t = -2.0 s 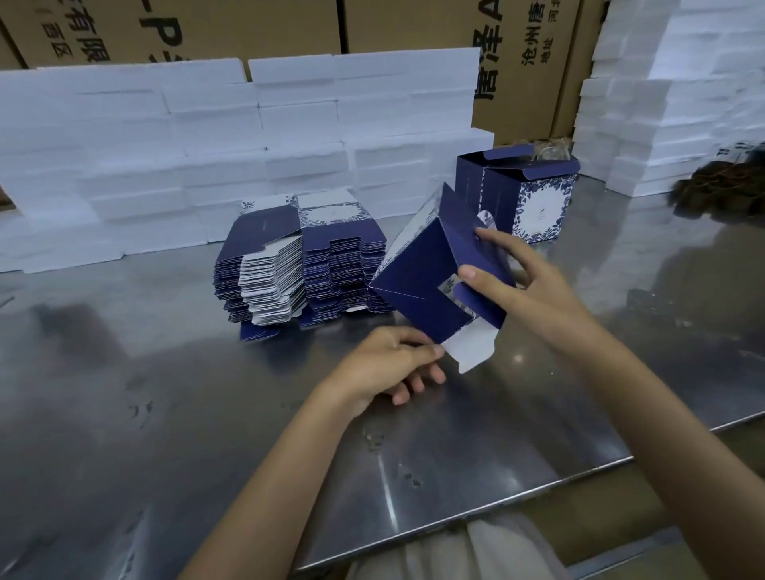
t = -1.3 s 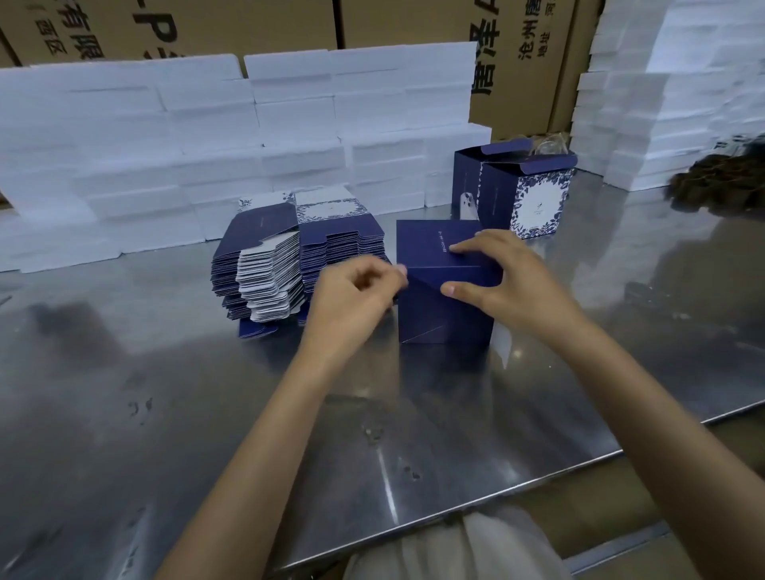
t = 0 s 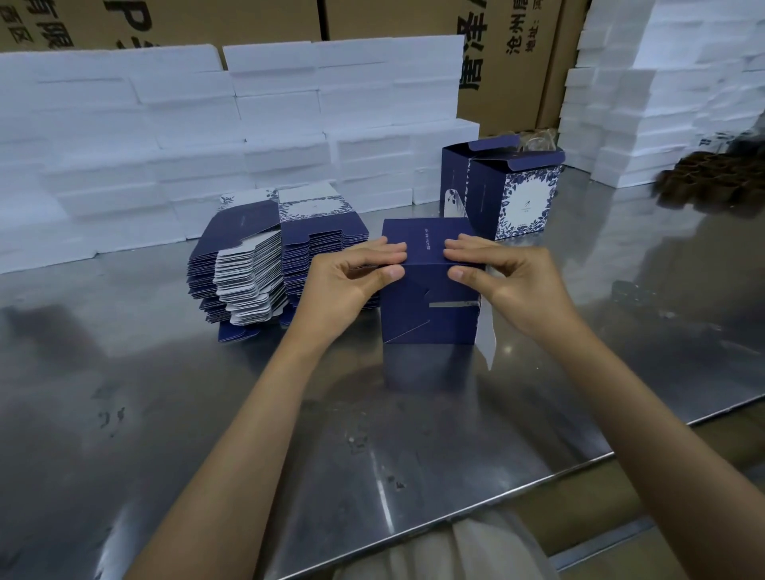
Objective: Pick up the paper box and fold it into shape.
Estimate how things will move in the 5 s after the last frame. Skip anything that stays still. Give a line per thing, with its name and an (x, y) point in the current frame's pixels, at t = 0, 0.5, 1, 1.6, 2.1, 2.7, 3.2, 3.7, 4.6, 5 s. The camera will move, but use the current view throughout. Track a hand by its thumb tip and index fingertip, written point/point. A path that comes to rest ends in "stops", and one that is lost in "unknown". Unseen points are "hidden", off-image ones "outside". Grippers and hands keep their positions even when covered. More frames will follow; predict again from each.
navy floral paper box: (429, 281) (435, 280) (436, 278) (436, 278) (431, 273) (436, 274) (440, 274) (440, 275) (423, 289) (425, 298)
left hand: (397, 272)/(399, 253) (413, 281)/(406, 261) (405, 276)/(409, 259) (405, 279)/(411, 259) (393, 264)/(400, 236) (404, 291)/(403, 240) (402, 289)/(409, 246) (406, 280)/(396, 231) (372, 279)/(374, 258) (398, 262)/(378, 256)
right hand: (450, 274)/(447, 247) (444, 336)/(461, 257) (435, 288)/(456, 261) (439, 283)/(459, 259) (439, 276)/(456, 252) (452, 322)/(457, 262) (443, 288)/(468, 262) (455, 274)/(464, 258) (479, 270)/(468, 259) (425, 271)/(466, 213)

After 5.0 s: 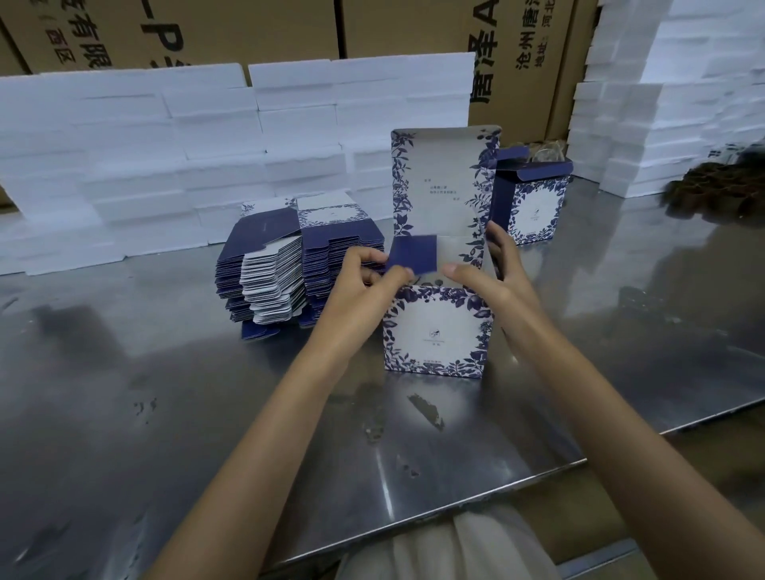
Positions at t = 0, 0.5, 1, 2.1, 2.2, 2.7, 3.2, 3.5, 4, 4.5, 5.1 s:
navy floral paper box: (439, 299) (433, 307) (428, 308) (426, 310) (429, 310) (431, 308) (432, 310) (433, 311) (437, 306) (439, 320) (436, 323)
left hand: (414, 264)/(395, 259) (392, 266)/(370, 293) (387, 252)/(367, 274) (382, 245)/(375, 237) (382, 246)/(375, 237) (382, 247)/(375, 237) (386, 254)/(380, 238) (386, 256)/(381, 239) (381, 247)/(368, 212) (389, 242)/(404, 239) (402, 244)/(403, 256)
right hand: (439, 273)/(477, 221) (457, 289)/(465, 227) (451, 292)/(459, 228) (472, 239)/(451, 234) (460, 248)/(462, 256) (453, 261)/(502, 280) (453, 249)/(497, 262) (453, 237)/(491, 249) (471, 187)/(457, 201) (443, 248)/(444, 244) (429, 249)/(431, 259)

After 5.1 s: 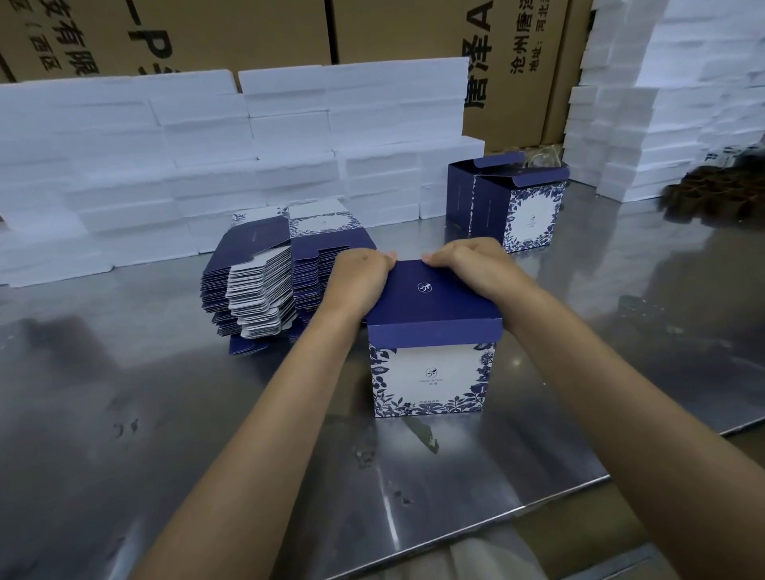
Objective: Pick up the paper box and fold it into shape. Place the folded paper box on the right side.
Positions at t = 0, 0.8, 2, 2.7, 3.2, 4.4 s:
navy floral paper box: (430, 337) (436, 346) (425, 334) (565, 240) (567, 218) (548, 229)
left hand: (394, 255)/(395, 268) (419, 265)/(410, 264) (399, 322)/(400, 294) (541, 242)/(547, 228) (542, 236)/(554, 200) (334, 230)/(338, 208)
right hand: (422, 260)/(425, 270) (421, 258)/(425, 264) (438, 316)/(435, 288) (540, 256)/(558, 230) (548, 238)/(569, 201) (354, 234)/(361, 212)

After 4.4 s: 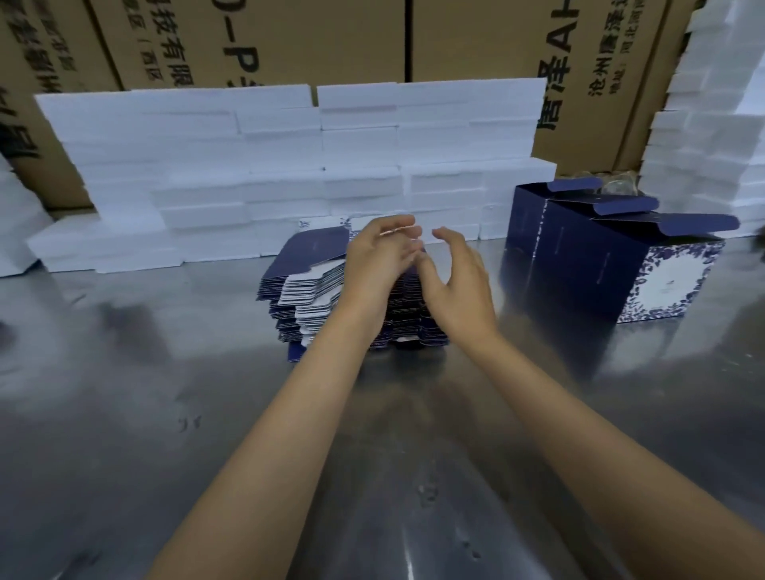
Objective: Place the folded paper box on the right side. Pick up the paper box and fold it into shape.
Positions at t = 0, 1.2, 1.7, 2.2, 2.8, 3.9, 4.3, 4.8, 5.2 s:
navy floral paper box: (335, 245) (349, 243) (422, 202) (410, 243) (396, 277) (412, 289) (519, 278) (577, 335) (521, 330)
left hand: (406, 247)/(413, 225) (302, 265)/(267, 237) (343, 272)/(381, 209) (341, 255)/(320, 226) (333, 267)/(339, 248) (328, 244)/(341, 257) (488, 321)/(440, 238) (561, 362)/(554, 265) (514, 307)/(511, 285)
right hand: (425, 252)/(433, 231) (421, 257)/(422, 252) (506, 211)/(433, 236) (463, 267)/(448, 262) (462, 286)/(447, 284) (484, 297)/(473, 281) (586, 306)/(562, 292) (630, 296)/(588, 289) (539, 363)/(552, 296)

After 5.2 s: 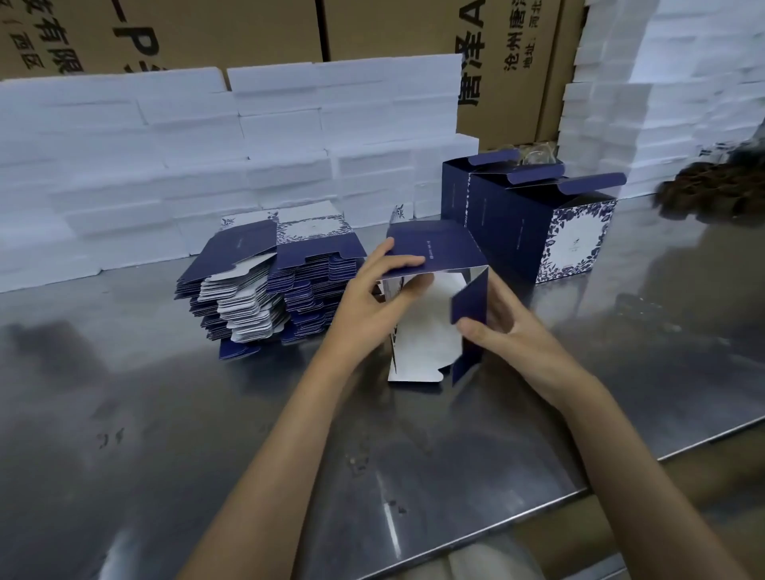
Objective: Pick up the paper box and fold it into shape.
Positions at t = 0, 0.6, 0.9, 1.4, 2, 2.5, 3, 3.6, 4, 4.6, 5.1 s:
navy floral paper box: (436, 299) (431, 300) (430, 300) (431, 299) (430, 298) (429, 299) (431, 300) (432, 299) (431, 298) (430, 297) (421, 292)
left hand: (430, 278)/(427, 257) (414, 298)/(419, 265) (406, 300)/(416, 266) (413, 299)/(417, 267) (413, 301)/(417, 268) (415, 302)/(417, 268) (435, 338)/(425, 257) (422, 286)/(423, 269) (420, 284)/(422, 270) (409, 283)/(417, 268) (384, 275)/(398, 264)
right hand: (454, 328)/(470, 264) (436, 316)/(464, 287) (454, 350)/(489, 360) (456, 343)/(483, 357) (451, 322)/(499, 333) (455, 295)/(500, 311) (425, 301)/(430, 258) (427, 284)/(429, 270) (434, 283)/(431, 269) (446, 286)/(444, 268) (450, 283)/(464, 244)

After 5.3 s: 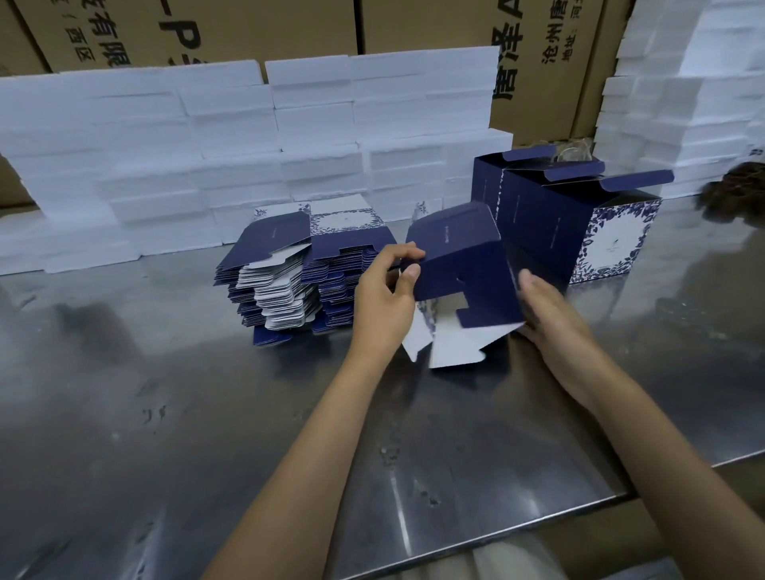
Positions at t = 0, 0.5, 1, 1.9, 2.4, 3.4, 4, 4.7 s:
navy floral paper box: (464, 281) (474, 268) (466, 278) (464, 276) (462, 279) (461, 281) (462, 279) (463, 274)
left hand: (411, 270)/(424, 258) (466, 313)/(458, 325) (472, 338)/(460, 351) (437, 276)/(441, 256) (448, 267)/(451, 260) (425, 269)/(428, 255) (425, 270)/(433, 253) (448, 301)/(448, 271)
right hand: (516, 277)/(512, 273) (511, 248)/(501, 228) (469, 283)/(465, 250) (465, 295)/(465, 252) (457, 272)/(459, 259) (474, 272)/(472, 249) (489, 274)/(481, 248) (473, 326)/(482, 267)

